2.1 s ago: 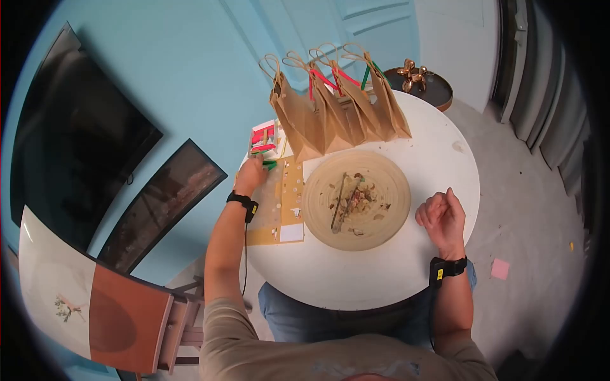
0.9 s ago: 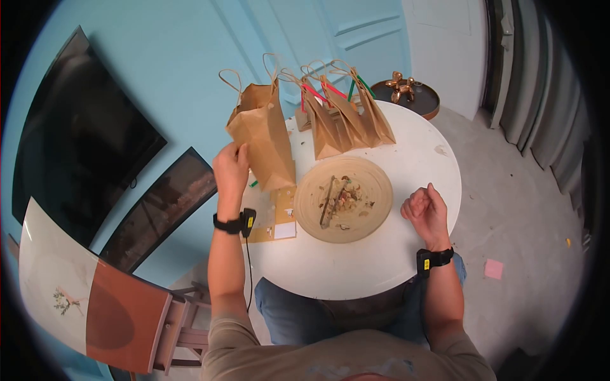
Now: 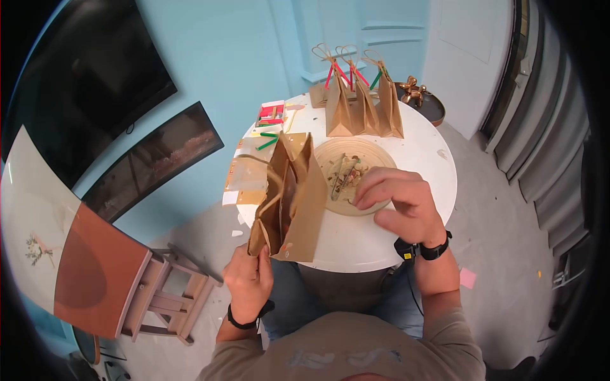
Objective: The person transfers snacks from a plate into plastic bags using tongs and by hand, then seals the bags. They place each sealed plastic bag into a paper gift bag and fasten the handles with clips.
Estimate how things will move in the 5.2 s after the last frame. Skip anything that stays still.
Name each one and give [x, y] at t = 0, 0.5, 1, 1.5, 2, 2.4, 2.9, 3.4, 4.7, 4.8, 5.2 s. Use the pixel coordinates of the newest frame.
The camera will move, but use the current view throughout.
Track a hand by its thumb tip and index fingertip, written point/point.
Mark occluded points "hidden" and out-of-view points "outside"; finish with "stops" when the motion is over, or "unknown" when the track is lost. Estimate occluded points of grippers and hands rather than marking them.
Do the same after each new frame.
brown paper bag with orange tape: [290, 198] [281, 207] [289, 205] [287, 215] [301, 233] [295, 217] [242, 177] [265, 159] [270, 157] stops
clear zip bag with orange dots: hidden hidden hidden hidden hidden hidden [314, 23] [385, 162] [409, 201] [405, 199] [395, 195]
metal tongs: [341, 177] [341, 177] [341, 177] [341, 177] [341, 177] [341, 177] [341, 177] [341, 177] [311, 182] [311, 187] [305, 191]
left hand: [264, 249]/[260, 247] [261, 255]/[256, 252] [256, 252]/[251, 251] [261, 252]/[255, 249] [264, 254]/[261, 246] [258, 249]/[253, 249] [212, 203]/[212, 220] [244, 168]/[240, 173] [303, 201]/[293, 200] [301, 207]/[292, 204] [296, 212]/[290, 205]
right hand: [372, 210]/[367, 206] [294, 205]/[296, 203] [303, 210]/[292, 217] [298, 209]/[287, 197] [289, 224]/[292, 219] [291, 190]/[279, 189] unknown

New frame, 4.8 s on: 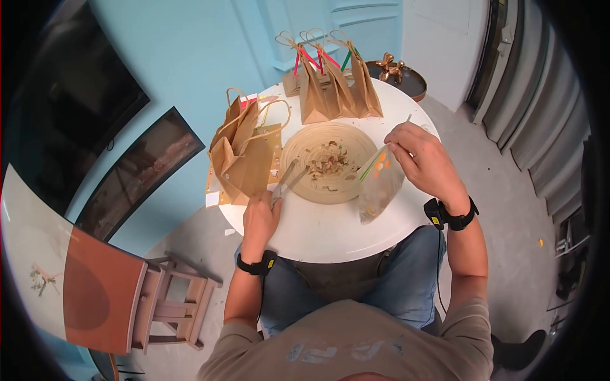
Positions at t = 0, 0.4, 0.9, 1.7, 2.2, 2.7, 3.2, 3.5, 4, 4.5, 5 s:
clear zip bag with orange dots: [380, 183] [369, 180] [361, 178] [356, 202] [359, 217] [342, 222] [337, 200] [339, 197] [338, 198] [331, 194] [378, 184]
metal tongs: [288, 179] [282, 184] [306, 149] [297, 151] stops
left hand: [279, 200]/[270, 198] [275, 206]/[268, 200] [294, 158]/[291, 152] [357, 187]/[348, 193] [365, 200]/[353, 206] [344, 203]/[339, 216] [299, 197]/[295, 204] [328, 213]/[315, 191] [350, 250]/[342, 234] [346, 242]/[344, 229] [336, 253]/[330, 226]
right hand: [394, 146]/[391, 142] [390, 148]/[386, 145] [387, 147]/[385, 144] [370, 177]/[366, 169] [357, 181]/[371, 200] [346, 210]/[350, 222] [383, 183]/[386, 197] [369, 190]/[372, 202] [364, 202]/[367, 209] [366, 228]/[337, 238] [410, 177]/[398, 167]

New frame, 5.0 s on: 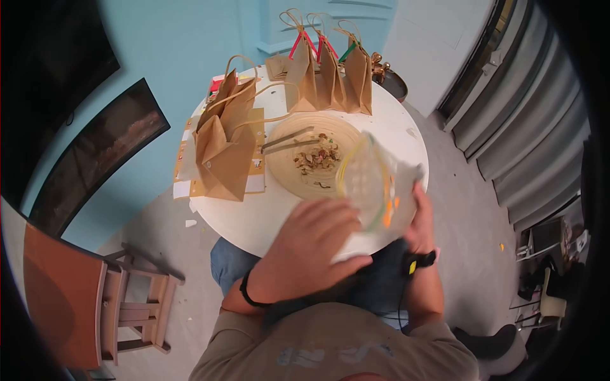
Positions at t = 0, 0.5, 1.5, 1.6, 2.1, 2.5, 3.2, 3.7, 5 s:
clear zip bag with orange dots: [379, 186] [343, 140] [355, 119] [355, 119] [347, 151] [333, 156] [373, 124] [363, 119] [352, 142]
left hand: [362, 264]/[362, 235] [300, 197]/[284, 180] [299, 185]/[282, 166] [304, 181]/[284, 161] [295, 147]/[298, 142] [281, 144]/[287, 147] [308, 161]/[289, 142] [313, 168]/[299, 149] [302, 151]/[305, 150]
right hand: [414, 182]/[399, 170] [336, 110]/[351, 96] [359, 84]/[362, 83] [362, 83]/[366, 84] [380, 104]/[370, 107] [378, 102]/[378, 113] [380, 86]/[390, 98] [366, 77]/[373, 83] [399, 105]/[388, 106]

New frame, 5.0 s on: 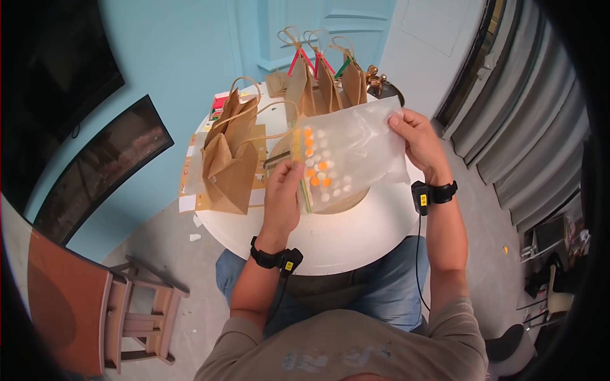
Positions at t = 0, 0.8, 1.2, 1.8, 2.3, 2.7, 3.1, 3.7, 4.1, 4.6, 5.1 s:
brown paper bag with orange tape: [230, 156] [230, 156] [230, 156] [227, 163] [226, 124] [354, 108] [395, 122] [395, 136] [401, 171] [401, 196] [375, 189]
clear zip bag with orange dots: [348, 155] [342, 172] [326, 196] [124, 208] [166, 170] [204, 164] [213, 169] [218, 164] [238, 173] stops
left hand: [302, 165]/[305, 164] [284, 168]/[287, 171] [258, 202]/[257, 207] [90, 258]/[100, 262] [146, 196]/[149, 197] [184, 181]/[186, 182] [194, 194]/[201, 188] [202, 187]/[205, 187] [273, 190]/[253, 148] [338, 237]/[349, 211] [338, 212]/[335, 196]
right hand: [391, 118]/[381, 119] [387, 193]/[385, 188] [373, 218]/[369, 212] [232, 105]/[230, 125] [277, 24]/[261, 37] [421, 24]/[401, 29] [437, 52]/[422, 55] [439, 62]/[423, 68] [436, 64]/[421, 81] [421, 81]/[407, 95] [423, 94]/[401, 106]

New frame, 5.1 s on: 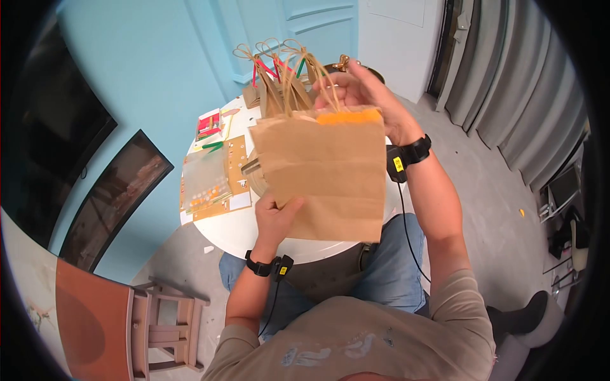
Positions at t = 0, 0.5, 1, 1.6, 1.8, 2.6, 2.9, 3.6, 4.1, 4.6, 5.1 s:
brown paper bag with orange tape: [324, 174] [289, 151] [283, 161] [289, 154] [298, 176] [330, 165] [323, 152] [446, 63] [370, 121] [363, 110] [362, 110]
left hand: [301, 201]/[297, 187] [266, 185]/[249, 169] [272, 193]/[265, 176] [276, 195]/[270, 180] [279, 197]/[264, 177] [320, 242]/[319, 209] [311, 213]/[302, 208] [316, 210]/[310, 194] [311, 203]/[310, 186] [311, 208]/[310, 190] [309, 210]/[310, 193]
right hand: [338, 74]/[320, 92] [342, 154]/[333, 143] [335, 178]/[327, 160] [338, 175]/[332, 159] [340, 170]/[336, 149] [361, 164]/[345, 156] [375, 161]/[355, 149] [458, 95]/[450, 87] [392, 123]/[394, 121] [383, 110]/[386, 110] [384, 108]/[387, 105]

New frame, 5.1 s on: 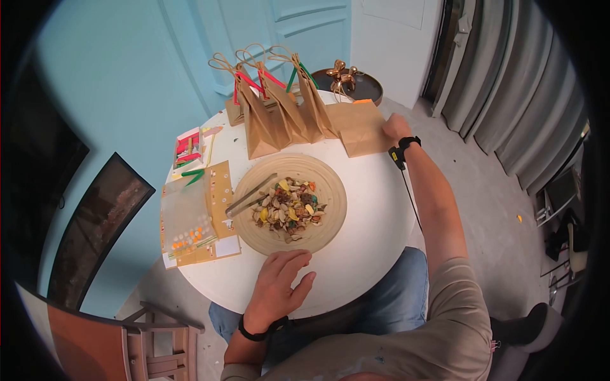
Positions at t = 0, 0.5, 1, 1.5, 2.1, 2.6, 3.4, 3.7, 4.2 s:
brown paper gift bag: [315, 108] [312, 113] [316, 66] [325, 236] [315, 284] [381, 244] [327, 312] [292, 349] [284, 356]
green sealing clip: [297, 73] [297, 73] [311, 34] [315, 188] [272, 258] [174, 199] [187, 198] stops
left hand: [310, 273]/[310, 256] [305, 276]/[303, 261] [298, 279]/[296, 264] [285, 236]/[268, 214] [251, 278]/[242, 277] [162, 196]/[167, 202] [180, 251]/[178, 237] [277, 333]/[272, 323] [255, 329]/[252, 323]
right hand: [387, 125]/[389, 121] [302, 97]/[315, 98] [334, 56]/[339, 64] [359, 217]/[373, 219] [352, 263]/[364, 265] [421, 237]/[417, 241] [364, 319]/[363, 309] [321, 344]/[337, 335] [314, 351]/[315, 322]

